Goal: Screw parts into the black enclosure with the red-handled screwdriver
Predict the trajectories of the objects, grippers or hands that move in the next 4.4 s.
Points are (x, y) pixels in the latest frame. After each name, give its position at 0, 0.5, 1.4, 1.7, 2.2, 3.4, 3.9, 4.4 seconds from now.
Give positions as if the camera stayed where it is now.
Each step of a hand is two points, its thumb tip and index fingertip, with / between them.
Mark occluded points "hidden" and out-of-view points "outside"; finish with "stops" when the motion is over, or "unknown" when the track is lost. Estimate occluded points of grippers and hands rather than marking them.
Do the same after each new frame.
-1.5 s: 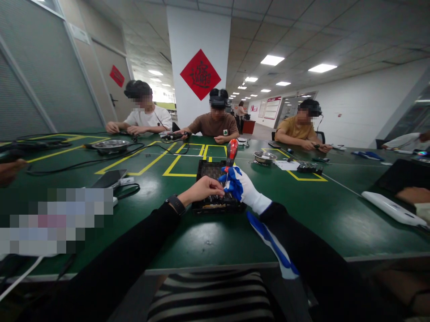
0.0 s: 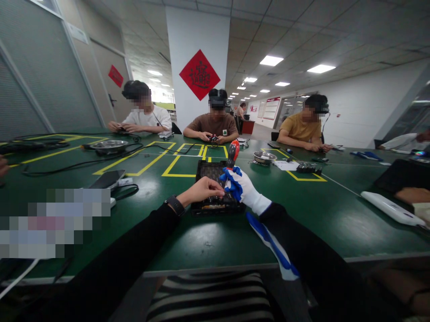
red-handled screwdriver: (230, 164) (231, 165) (230, 165) (229, 164) (229, 165) (175, 183) (182, 187) (183, 186)
left hand: (224, 194)/(224, 197) (224, 195)/(224, 196) (224, 194)/(224, 195) (224, 194)/(224, 196) (224, 194)/(223, 196) (184, 173)/(177, 183) (190, 180)/(180, 188) (190, 181)/(179, 189)
right hand: (229, 171)/(228, 170) (232, 168)/(229, 171) (232, 167)/(227, 168) (230, 169)/(228, 168) (232, 168)/(226, 166) (260, 166)/(251, 174) (233, 177)/(239, 181) (235, 180)/(235, 182)

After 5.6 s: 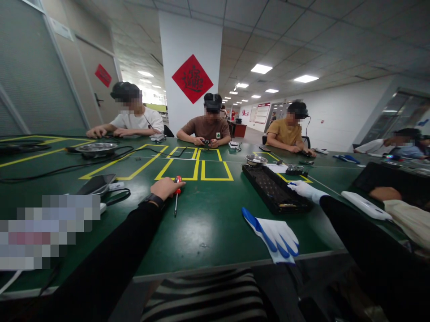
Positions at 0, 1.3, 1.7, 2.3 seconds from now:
black enclosure: (272, 187) (296, 192) stops
right hand: (289, 187)/(289, 190) (308, 207)/(307, 202) (308, 207)/(301, 202) (304, 203)/(295, 197)

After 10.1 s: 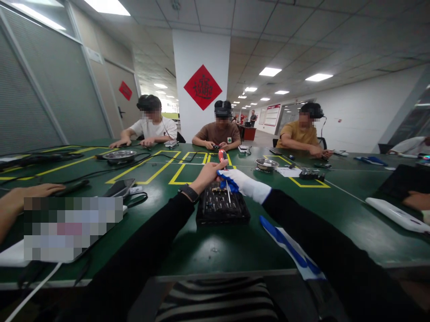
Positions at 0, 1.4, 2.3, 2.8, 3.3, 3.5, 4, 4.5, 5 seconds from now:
red-handled screwdriver: (224, 170) hidden (241, 187) stops
small narrow circuit board: (218, 189) (220, 189) (218, 209) (218, 209) (217, 212) stops
left hand: (223, 161)/(221, 176) (205, 177)/(203, 186) (206, 180)/(203, 188) (206, 182)/(203, 191) (206, 182)/(200, 193) (207, 182)/(200, 193) (208, 181)/(203, 193) stops

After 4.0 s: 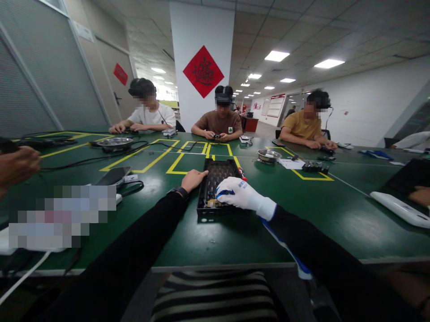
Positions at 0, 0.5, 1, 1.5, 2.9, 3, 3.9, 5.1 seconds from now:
red-handled screwdriver: (243, 177) (243, 177) (243, 177) (243, 177) (243, 177) (243, 177) hidden (260, 173)
right hand: (220, 199)/(218, 197) (220, 201)/(218, 198) (221, 202)/(219, 201) (222, 201)/(219, 201) (222, 201)/(219, 199) (222, 201)/(218, 198) (232, 179)/(228, 163) (259, 163)/(257, 167)

